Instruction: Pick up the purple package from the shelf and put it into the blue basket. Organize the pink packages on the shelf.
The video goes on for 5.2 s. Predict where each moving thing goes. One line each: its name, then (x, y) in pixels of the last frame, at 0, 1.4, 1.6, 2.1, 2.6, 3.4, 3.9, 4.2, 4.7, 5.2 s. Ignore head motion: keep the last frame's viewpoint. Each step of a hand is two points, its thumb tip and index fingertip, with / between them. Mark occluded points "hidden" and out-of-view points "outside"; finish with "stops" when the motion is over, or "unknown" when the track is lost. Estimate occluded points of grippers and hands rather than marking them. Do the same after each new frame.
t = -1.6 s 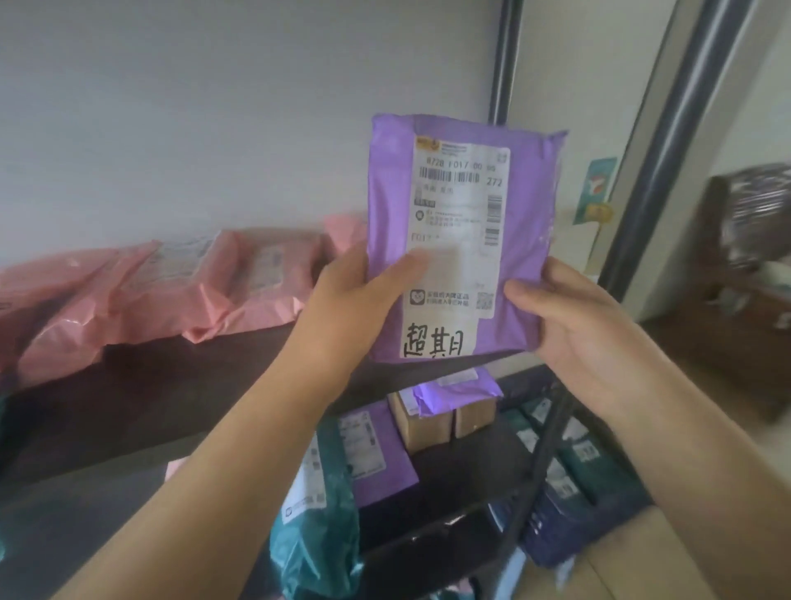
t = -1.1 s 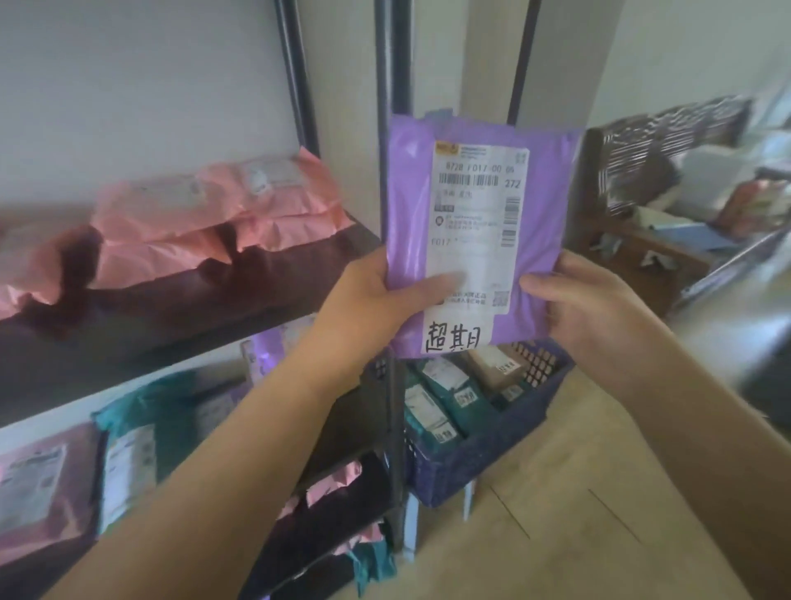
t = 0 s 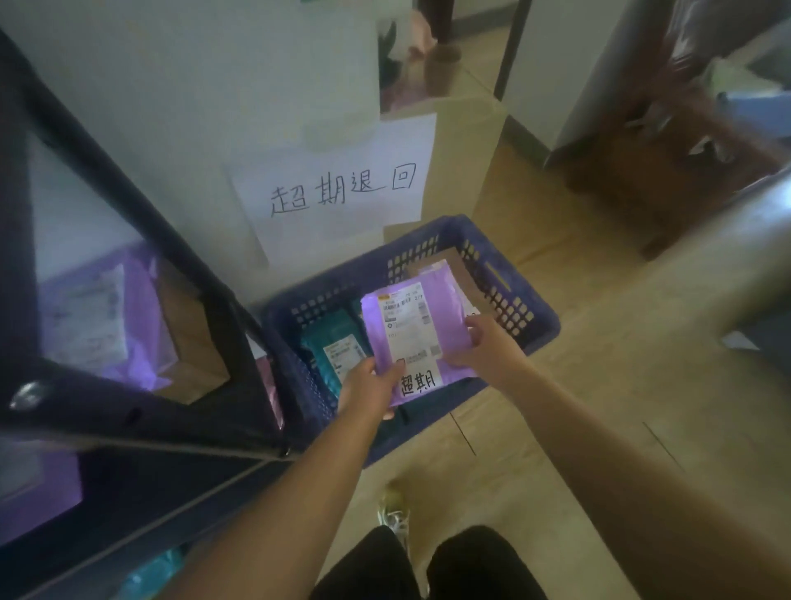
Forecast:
purple package with white label: (418, 332) (384, 327) (386, 323) (380, 315) stops
left hand: (405, 361)/(392, 362) (382, 357)/(371, 344) (385, 378)/(372, 355) (358, 441)/(362, 422) (209, 598)/(228, 567) unknown
right hand: (441, 360)/(459, 327) (420, 324)/(416, 318) (427, 338)/(425, 335) (419, 410)/(411, 378) outside/(299, 517) unknown

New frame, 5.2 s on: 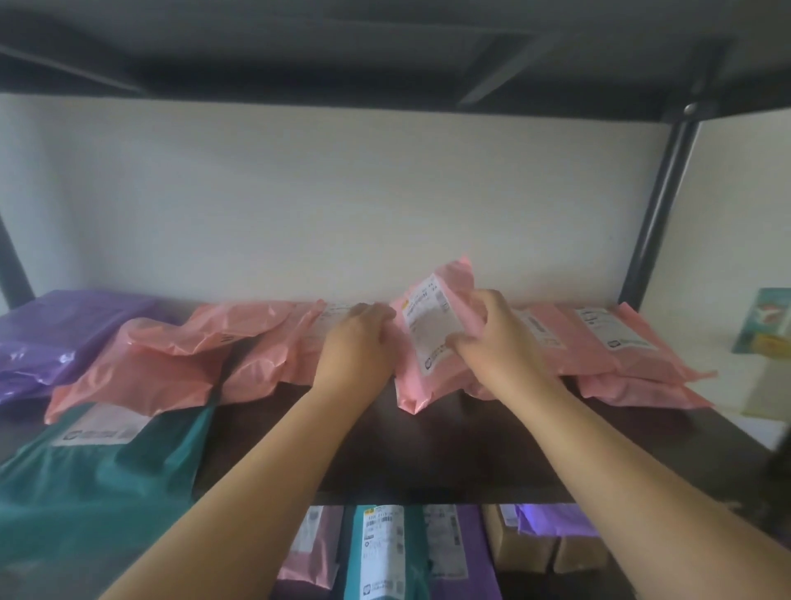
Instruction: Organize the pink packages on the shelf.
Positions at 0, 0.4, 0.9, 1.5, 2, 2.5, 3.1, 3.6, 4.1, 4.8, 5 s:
pink package with printed label: (435, 334) (453, 340) (451, 349) (448, 350) (430, 355) (518, 293) (541, 323) (540, 330) stops
pink package with orange handwritten numbers: (318, 336) (318, 336) (318, 336) (318, 336) (318, 336) (318, 336) (318, 336) (318, 336) (341, 342) (400, 314) (403, 320)
left hand: (380, 327)/(391, 318) (419, 344)/(428, 350) (413, 356)/(421, 347) (431, 359)/(439, 346) (413, 346)/(407, 347) (503, 309)/(463, 277) (526, 341)/(504, 329) (344, 318)/(346, 301) (316, 338)/(324, 342) (351, 306)/(339, 291) (383, 299)/(388, 314)
right hand: (450, 333)/(467, 292) (476, 364)/(502, 328) (487, 371)/(485, 357) (482, 378)/(481, 361) (457, 391)/(465, 359) (554, 297)/(568, 280) (579, 320)/(577, 321) (407, 312)/(410, 307) (348, 329)/(356, 339) (428, 336)/(422, 322) (434, 345)/(428, 327)

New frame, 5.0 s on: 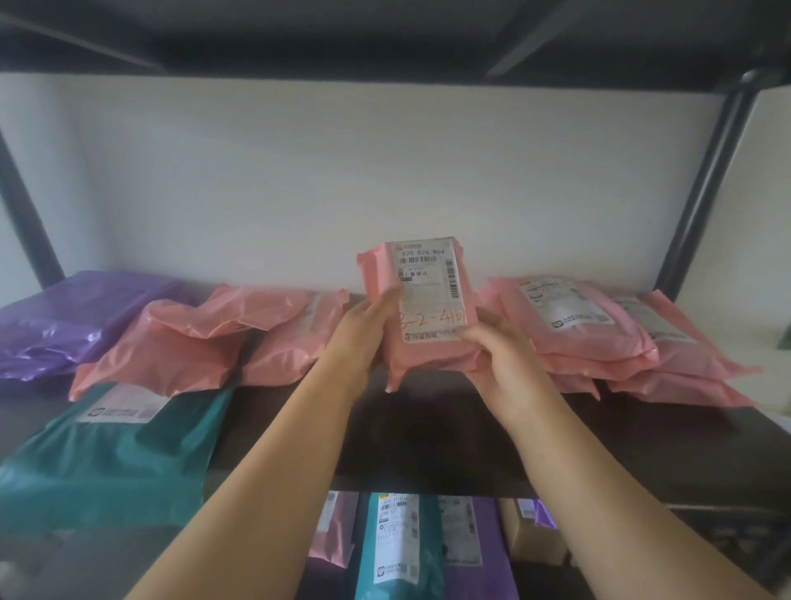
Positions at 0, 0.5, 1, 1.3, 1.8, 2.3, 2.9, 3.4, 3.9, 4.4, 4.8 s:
pink package with orange handwritten numbers: (423, 307) (428, 313) (427, 316) (426, 326) (433, 354) (434, 350) (437, 339) (438, 337) (403, 338) stops
pink package with black handwritten sticker: (231, 310) (231, 310) (231, 310) (231, 310) (231, 310) (231, 310) (231, 310) (231, 310) (231, 310) (241, 304) (251, 244)
left hand: (403, 284)/(407, 300) (389, 287)/(414, 297) (383, 294)/(395, 296) (403, 295)/(410, 298) (419, 324)/(442, 321) (420, 320)/(439, 319) (423, 354)/(412, 323) (418, 359)/(410, 314) (298, 299)/(328, 261) (196, 323)/(208, 317) (192, 214)/(209, 222)
right hand: (455, 333)/(448, 315) (449, 333)/(441, 310) (457, 338)/(448, 308) (452, 342)/(441, 318) (505, 295)/(474, 293) (500, 298)/(476, 298) (462, 326)/(479, 308) (473, 346)/(473, 322) (399, 327)/(392, 300) (278, 322)/(253, 296) (287, 274)/(285, 235)

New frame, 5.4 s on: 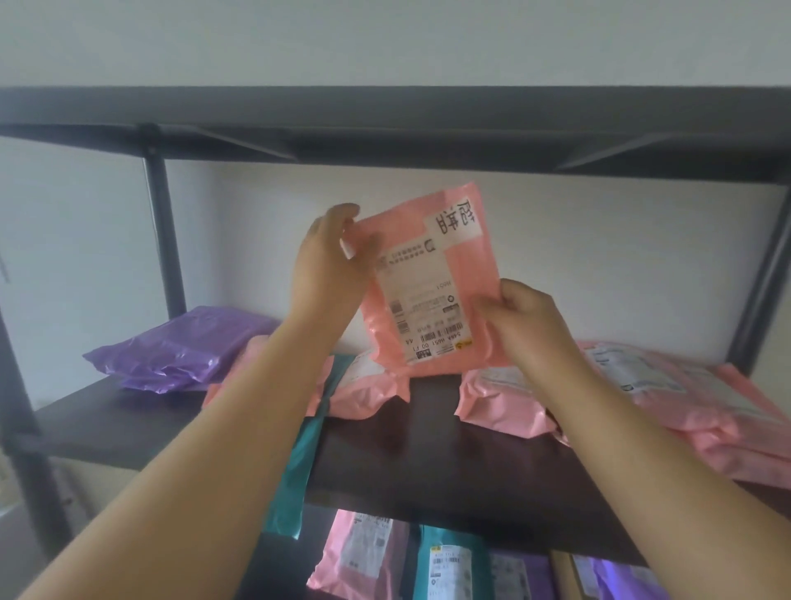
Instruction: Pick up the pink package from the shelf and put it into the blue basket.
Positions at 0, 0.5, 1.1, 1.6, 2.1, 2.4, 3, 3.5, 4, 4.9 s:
pink package with black handwritten sticker: (426, 282) (495, 333) (514, 385) (544, 411) (520, 409) (548, 337) (563, 361) (575, 349) (581, 398) outside
left hand: (374, 233)/(359, 208) (468, 345)/(473, 344) (499, 388)/(488, 384) (521, 363)/(489, 367) (533, 327)/(500, 348) (521, 320)/(456, 305) (526, 338)/(529, 387) (538, 327)/(527, 392) (558, 384)/(552, 386) outside
right hand: (473, 299)/(469, 311) (541, 352)/(532, 350) (578, 314)/(571, 281) (618, 313)/(603, 303) (560, 372)/(556, 378) (609, 337)/(607, 350) (633, 372)/(618, 377) (645, 371)/(625, 359) (662, 398)/(638, 403) outside

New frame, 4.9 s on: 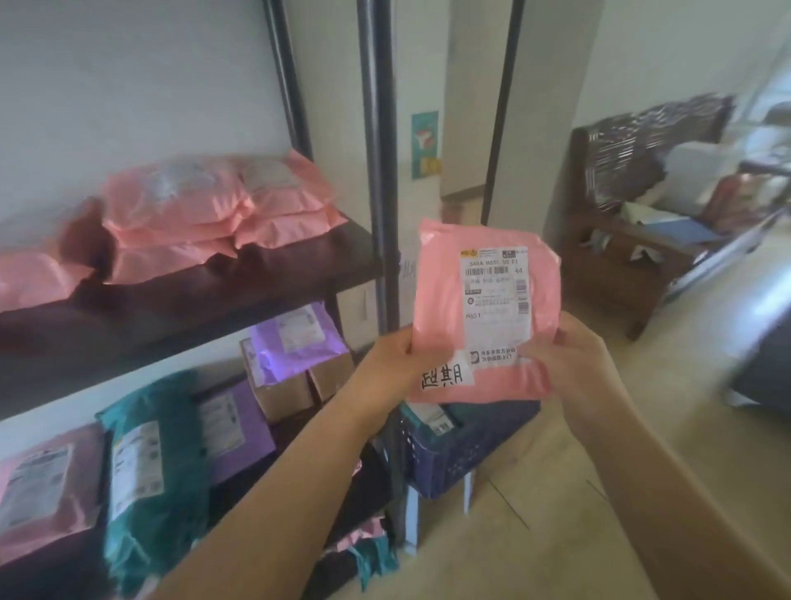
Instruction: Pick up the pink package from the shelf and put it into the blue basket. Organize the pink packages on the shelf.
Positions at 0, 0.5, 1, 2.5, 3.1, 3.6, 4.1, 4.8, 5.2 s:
pink package with black handwritten sticker: (484, 313) (527, 374) (490, 370) (417, 374) (420, 385) stops
left hand: (450, 351)/(446, 343) (505, 392)/(504, 389) (473, 391)/(468, 391) (424, 387)/(410, 381) (449, 385)/(435, 382) (441, 414)/(434, 408) (322, 414)/(323, 403) outside outside
right hand: (521, 355)/(508, 329) (562, 401)/(557, 384) (517, 374)/(510, 366) (445, 366)/(445, 364) (477, 374)/(470, 373) (480, 399)/(463, 382) (390, 414)/(364, 381) outside outside

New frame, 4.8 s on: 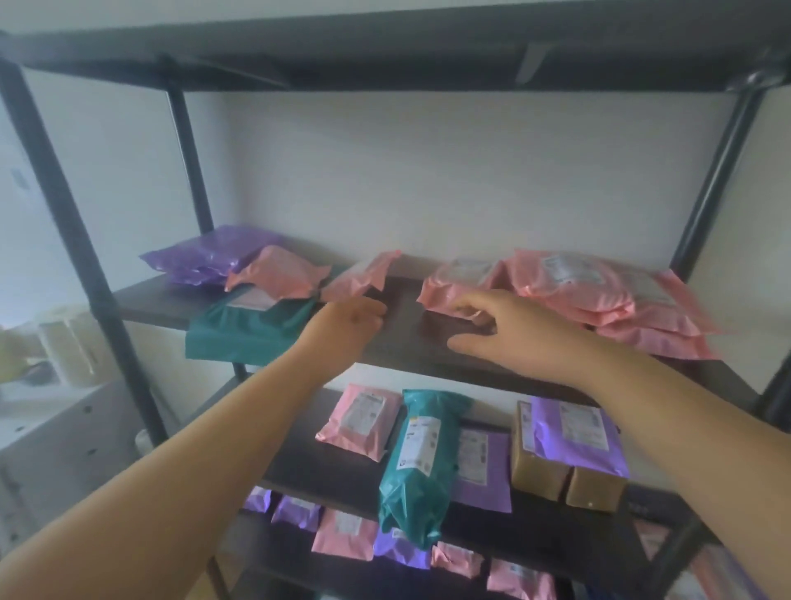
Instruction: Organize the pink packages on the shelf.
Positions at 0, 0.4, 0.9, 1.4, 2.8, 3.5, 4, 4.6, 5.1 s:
pink package with large barcode label: (360, 277) (360, 277) (359, 278) (367, 281) (375, 241) (362, 254) (376, 256) (386, 276) (363, 275)
left hand: (373, 319)/(384, 311) (345, 263)/(356, 259) (333, 248)/(343, 243) (333, 269)/(345, 265) (350, 239)/(368, 244) (336, 228)/(350, 240) (363, 263)/(350, 239) (375, 280)/(382, 282) (334, 230)/(348, 222)
right hand: (446, 343)/(442, 304) (394, 269)/(394, 249) (358, 260)/(374, 247) (361, 273)/(392, 262) (383, 277)/(378, 248) (377, 270)/(373, 251) (385, 264)/(395, 258) (394, 295)/(401, 285) (364, 254)/(369, 239)

